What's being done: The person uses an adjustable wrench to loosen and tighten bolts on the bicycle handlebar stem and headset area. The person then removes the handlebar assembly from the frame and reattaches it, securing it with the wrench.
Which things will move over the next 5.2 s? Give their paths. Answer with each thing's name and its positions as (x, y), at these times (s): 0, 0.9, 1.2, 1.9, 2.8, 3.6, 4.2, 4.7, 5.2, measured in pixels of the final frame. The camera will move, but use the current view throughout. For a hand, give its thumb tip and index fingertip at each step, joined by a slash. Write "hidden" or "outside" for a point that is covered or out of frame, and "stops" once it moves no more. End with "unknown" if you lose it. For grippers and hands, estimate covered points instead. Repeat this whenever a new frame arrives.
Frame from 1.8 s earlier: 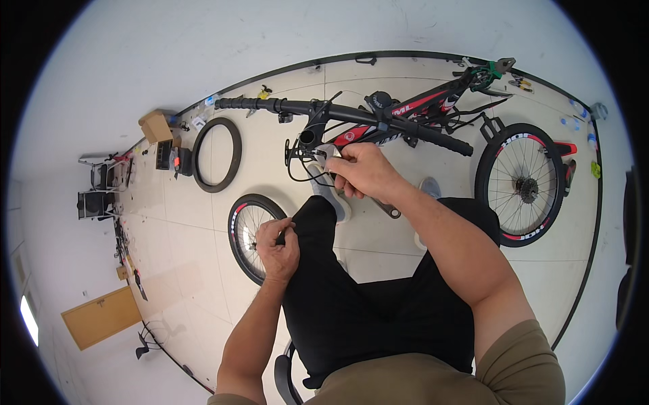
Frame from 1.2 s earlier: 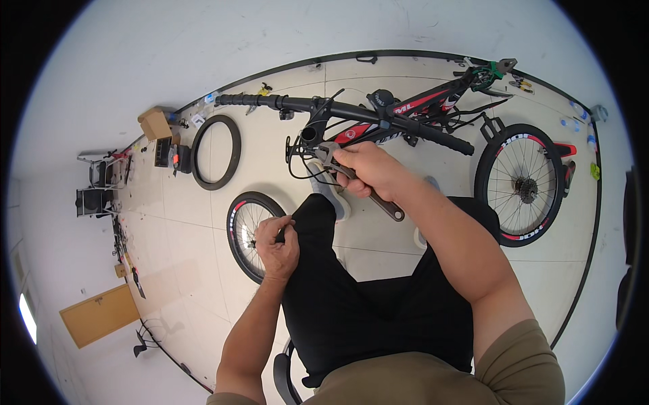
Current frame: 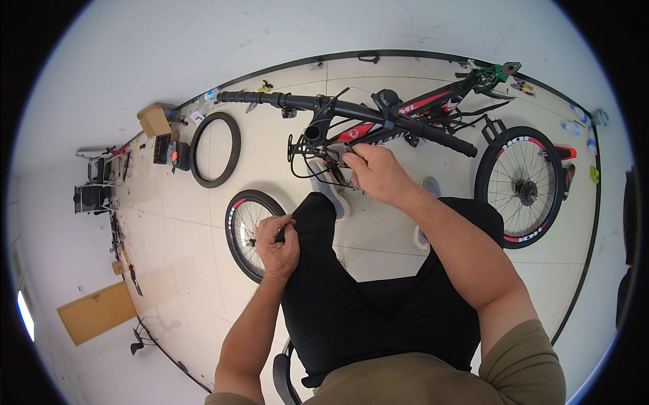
adjustable wrench: (343, 156) (337, 153) (339, 151) (343, 152) (343, 152) (342, 152) (342, 151) (344, 162) (357, 169)
right hand: (347, 156)/(350, 165) (343, 158)/(343, 156) (344, 158)/(342, 152) (343, 158)/(344, 159) (341, 158)/(342, 152) (341, 160)/(339, 142) (341, 158)/(340, 144) (342, 151)/(343, 164) (345, 148)/(346, 166)

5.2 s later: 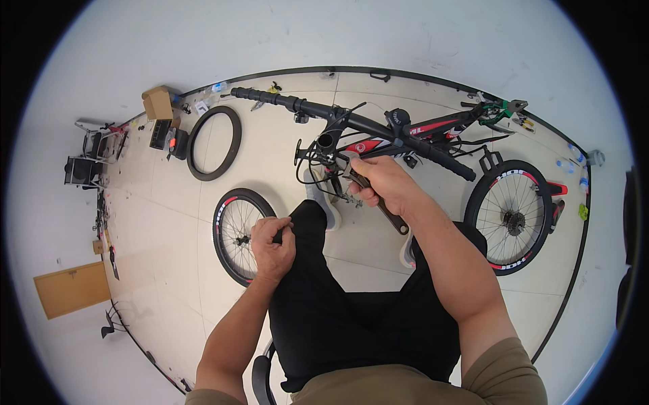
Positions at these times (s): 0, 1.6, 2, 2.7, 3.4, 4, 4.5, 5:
adjustable wrench: (361, 181) (354, 168) (355, 166) (349, 159) (346, 161) (356, 179) (352, 166) (349, 159)
right hand: (353, 159)/(351, 177) (347, 177)/(349, 157) (347, 176)/(351, 154) (350, 165)/(348, 162) (352, 164)/(348, 162) (351, 160)/(346, 172) (357, 159)/(355, 170) (350, 165)/(352, 162)

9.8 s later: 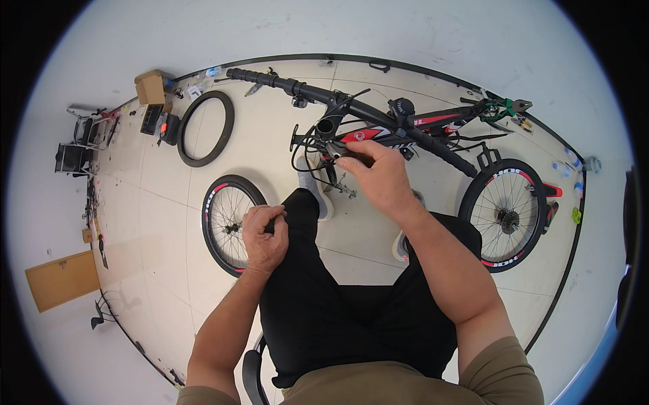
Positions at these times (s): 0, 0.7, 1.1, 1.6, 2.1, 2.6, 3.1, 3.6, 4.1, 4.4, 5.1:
adjustable wrench: (348, 154) (342, 150) (343, 149) (358, 141) (343, 149) (343, 150) (344, 155) (343, 154) (357, 170) (355, 168) (352, 154)
right hand: (342, 161)/(348, 149) (351, 145)/(355, 153) (350, 143)/(355, 155) (365, 135)/(363, 142) (351, 147)/(354, 155) (350, 149)/(352, 156) (350, 150)/(345, 151) (350, 149)/(345, 151) (353, 144)/(344, 160) (353, 144)/(344, 161) (356, 144)/(355, 158)

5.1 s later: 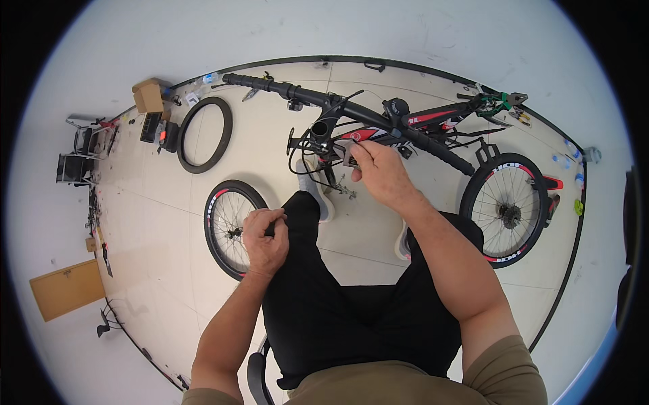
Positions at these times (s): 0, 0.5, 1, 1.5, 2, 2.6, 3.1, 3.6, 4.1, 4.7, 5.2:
adjustable wrench: (349, 155) (340, 156) (339, 157) (349, 167) (351, 165) (321, 145) (332, 155) (340, 157) (341, 162) (337, 157) (341, 162)
left hand: (277, 219)/(282, 211) (279, 220)/(283, 213) (279, 219)/(282, 212) (279, 219)/(283, 212) (278, 216)/(280, 211) (270, 219)/(267, 211) (275, 217)/(276, 213) (281, 220)/(283, 214) stops
right hand: (353, 145)/(352, 159) (344, 149)/(346, 161) (344, 148)/(346, 163) (347, 146)/(341, 161) (351, 152)/(349, 173) (323, 142)/(327, 155) (344, 153)/(343, 159) (347, 160)/(346, 163) (344, 159)/(342, 168) (344, 156)/(346, 166) (345, 151)/(342, 168)

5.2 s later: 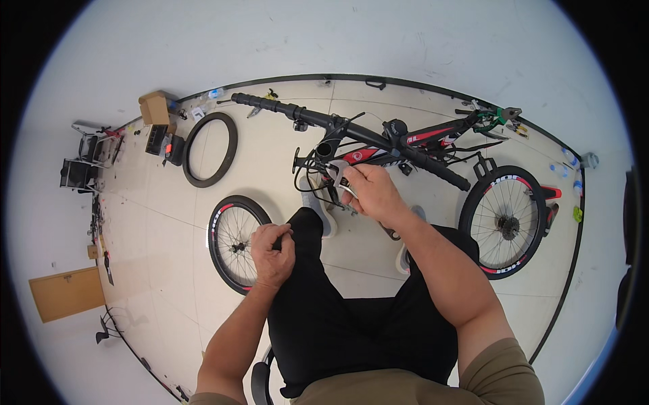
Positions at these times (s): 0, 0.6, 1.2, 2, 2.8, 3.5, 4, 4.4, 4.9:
adjustable wrench: (344, 180) (350, 177) (346, 170) (353, 187) (347, 170) (346, 170) (345, 167) (354, 186) (344, 170)
right hand: (348, 169)/(344, 186) (354, 170)/(359, 184) (347, 175)/(351, 175) (349, 166)/(346, 187) (346, 176)/(351, 177) (345, 178)/(350, 174) (347, 173)/(351, 175) (349, 167)/(347, 186) (348, 174)/(350, 172)

